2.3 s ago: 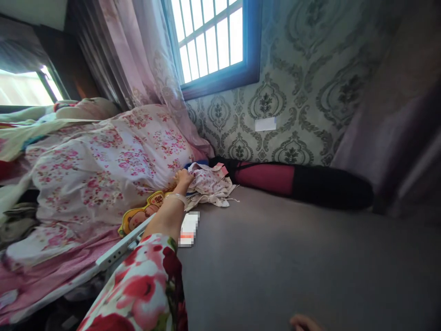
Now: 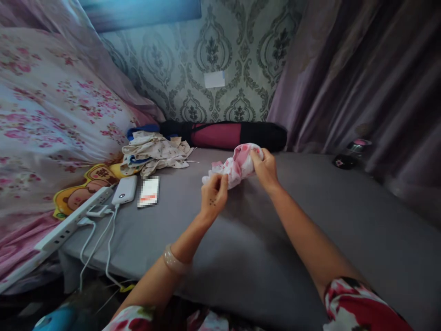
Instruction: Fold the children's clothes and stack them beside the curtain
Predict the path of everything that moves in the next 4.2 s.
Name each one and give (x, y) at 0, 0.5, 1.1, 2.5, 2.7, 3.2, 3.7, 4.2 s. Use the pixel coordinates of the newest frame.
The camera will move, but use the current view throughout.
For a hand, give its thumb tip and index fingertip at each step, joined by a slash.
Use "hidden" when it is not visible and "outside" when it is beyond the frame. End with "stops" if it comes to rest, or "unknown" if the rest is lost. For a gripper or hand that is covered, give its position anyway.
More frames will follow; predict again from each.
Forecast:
white and pink patterned child's shirt: (236, 165) (266, 155) (295, 189) (251, 148) (255, 153) (260, 152) (277, 185) (249, 210)
left hand: (228, 176)/(228, 184) (259, 179)/(246, 169) (240, 163)/(246, 160) (223, 107)/(222, 110) (223, 109)/(222, 112) (212, 112)/(211, 111) (175, 102)/(173, 98) (226, 161)/(223, 163)
right hand: (251, 150)/(251, 157) (287, 122)/(284, 133) (335, 140)/(332, 144) (304, 111)/(300, 113) (306, 109)/(304, 112) (316, 119)/(311, 121) (380, 103)/(364, 105) (273, 168)/(274, 170)

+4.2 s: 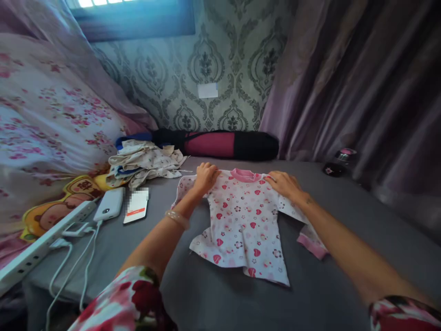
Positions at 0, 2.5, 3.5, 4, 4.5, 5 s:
white and pink patterned child's shirt: (244, 222) (239, 208) (239, 210) (237, 212) stops
left hand: (220, 171)/(217, 173) (185, 211)/(189, 208) (170, 181)/(170, 179) (208, 178)/(208, 175) (216, 179)/(215, 177) (227, 176)/(227, 175)

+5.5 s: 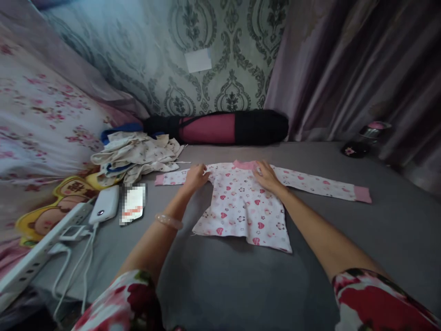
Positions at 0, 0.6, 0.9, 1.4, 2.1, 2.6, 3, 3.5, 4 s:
left hand: (209, 172)/(207, 171) (203, 210)/(200, 210) (205, 213)/(202, 210) (197, 215)/(193, 214) (215, 178)/(214, 179) (209, 180)/(208, 179) (219, 192)/(218, 187) (258, 224)/(248, 202) (262, 233)/(249, 203)
right hand: (254, 171)/(255, 162) (280, 216)/(281, 212) (278, 224)/(279, 209) (282, 228)/(276, 219) (284, 229)/(278, 221) (283, 230)/(277, 221) (283, 228)/(277, 228) (251, 193)/(256, 184) (258, 174)/(266, 168)

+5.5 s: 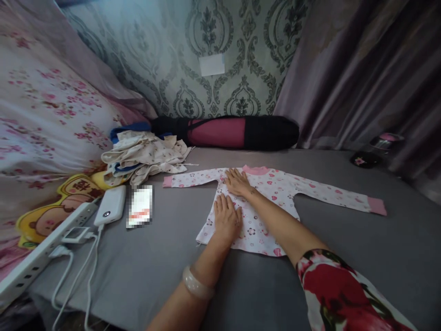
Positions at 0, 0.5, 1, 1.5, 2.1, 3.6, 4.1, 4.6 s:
white and pink patterned child's shirt: (254, 209) (249, 206) (252, 207) (254, 208) (248, 205) (245, 209) (243, 210) (247, 207)
left hand: (238, 208)/(228, 197) (239, 209)/(228, 196) (240, 209)/(229, 197) (247, 215)/(245, 201) (289, 210)/(290, 202) (288, 190)/(289, 187) (292, 191)/(288, 189) (294, 187)/(291, 188)
right hand: (225, 179)/(226, 171) (226, 179)/(229, 172) (257, 231)/(256, 208) (298, 261)/(284, 236) (295, 195)/(292, 188) unknown

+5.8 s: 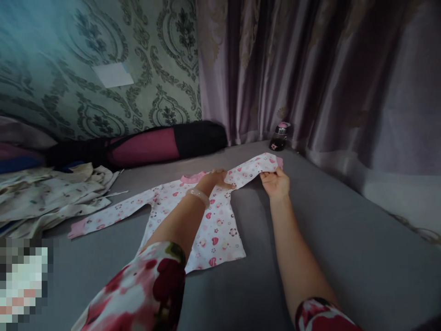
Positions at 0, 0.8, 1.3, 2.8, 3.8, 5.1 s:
left hand: (235, 188)/(230, 173) (186, 197)/(186, 189) (178, 196)/(179, 183) (173, 189)/(172, 182) (174, 193)/(172, 184) (184, 195)/(183, 186)
right hand: (276, 166)/(271, 160) (252, 157)/(248, 154) (206, 171)/(206, 168) (199, 186)/(207, 177) (212, 182)/(220, 173) (191, 183)/(197, 174)

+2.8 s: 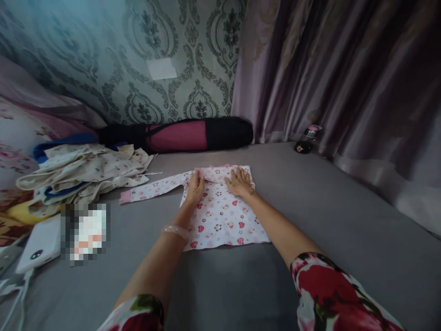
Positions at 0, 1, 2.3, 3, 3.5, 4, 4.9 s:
left hand: (203, 176)/(201, 170) (203, 180)/(201, 172) (213, 182)/(210, 175) (205, 182)/(202, 173) (201, 183)/(199, 172) (200, 182)/(200, 171) (211, 183)/(207, 177)
right hand: (226, 177)/(232, 170) (237, 175)/(245, 168) (218, 173)/(223, 166) (209, 176)/(209, 167) (205, 176)/(205, 170) (202, 180)/(201, 173) (228, 194)/(232, 182)

